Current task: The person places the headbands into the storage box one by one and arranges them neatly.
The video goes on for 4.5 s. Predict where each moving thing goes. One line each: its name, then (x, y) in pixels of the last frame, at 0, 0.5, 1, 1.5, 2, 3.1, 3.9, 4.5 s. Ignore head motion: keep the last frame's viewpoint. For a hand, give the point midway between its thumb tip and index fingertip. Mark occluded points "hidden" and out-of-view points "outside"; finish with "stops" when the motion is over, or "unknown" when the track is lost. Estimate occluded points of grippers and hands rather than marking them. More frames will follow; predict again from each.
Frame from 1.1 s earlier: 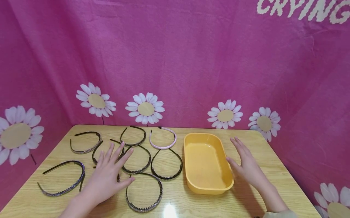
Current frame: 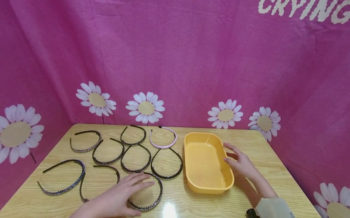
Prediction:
silver-blue rhinestone headband: (145, 209) (145, 209) (147, 208) (148, 207) (149, 202) (145, 181) (157, 166) (177, 158)
left hand: (152, 194) (154, 199) (156, 202) (156, 202) (156, 196) (150, 179) (159, 164) (176, 156)

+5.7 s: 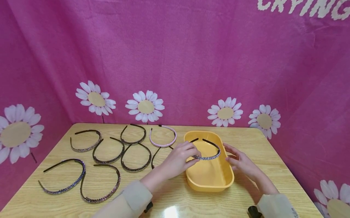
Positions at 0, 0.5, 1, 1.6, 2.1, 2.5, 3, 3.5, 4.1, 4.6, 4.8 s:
silver-blue rhinestone headband: (205, 158) (207, 161) (207, 165) (208, 169) (207, 172) stops
left hand: (201, 157) (204, 159) (203, 163) (203, 167) (203, 169) (204, 167) (205, 157) (198, 152) (186, 154) (176, 158) (173, 159)

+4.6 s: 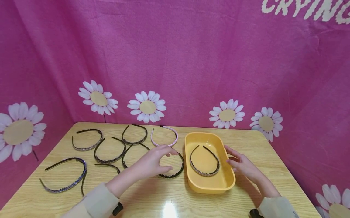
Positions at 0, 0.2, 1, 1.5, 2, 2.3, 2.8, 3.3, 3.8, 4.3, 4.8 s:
black toothed headband: (168, 177) (168, 177) (168, 177) (168, 177) (169, 178) (170, 177) (170, 173) (169, 164) (167, 155) (169, 149) (178, 147)
left hand: (177, 159) (175, 160) (171, 169) (171, 175) (171, 175) (171, 175) (171, 171) (169, 162) (168, 153) (169, 148) (177, 145)

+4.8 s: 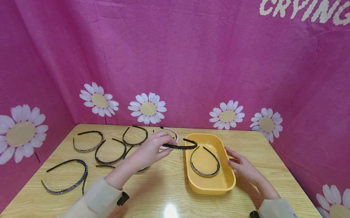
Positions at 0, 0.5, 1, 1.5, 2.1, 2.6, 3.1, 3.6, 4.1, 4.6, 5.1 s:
black toothed headband: (178, 147) (191, 149) (202, 154) (208, 163) (208, 167) (208, 171) (208, 171) (208, 172) stops
left hand: (177, 146) (189, 148) (198, 152) (204, 161) (205, 166) (204, 169) (204, 168) (204, 170) (205, 170) (205, 171) (205, 164)

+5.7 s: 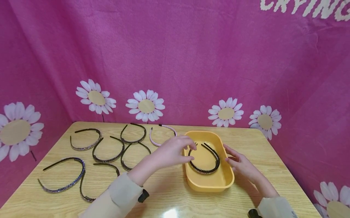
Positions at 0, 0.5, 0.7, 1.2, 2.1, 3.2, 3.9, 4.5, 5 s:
purple rhinestone headband: (96, 199) (96, 199) (96, 199) (96, 199) (96, 199) (109, 195) (109, 187) (110, 176) (115, 169)
left hand: (196, 152) (175, 145) (166, 145) (146, 151) (124, 174) (119, 189) (118, 181) (116, 173) (119, 166)

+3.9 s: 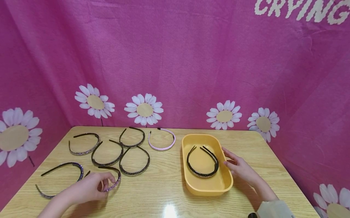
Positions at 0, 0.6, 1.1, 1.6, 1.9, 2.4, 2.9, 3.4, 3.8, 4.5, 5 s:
purple rhinestone headband: (106, 190) (107, 180) (112, 172) (121, 161) (127, 153) (138, 147) (150, 138) (170, 135) (184, 142) (202, 156) (205, 165)
left hand: (117, 185) (114, 177) (117, 170) (124, 161) (129, 154) (141, 146) (154, 136) (174, 136) (186, 142) (202, 155) (205, 163)

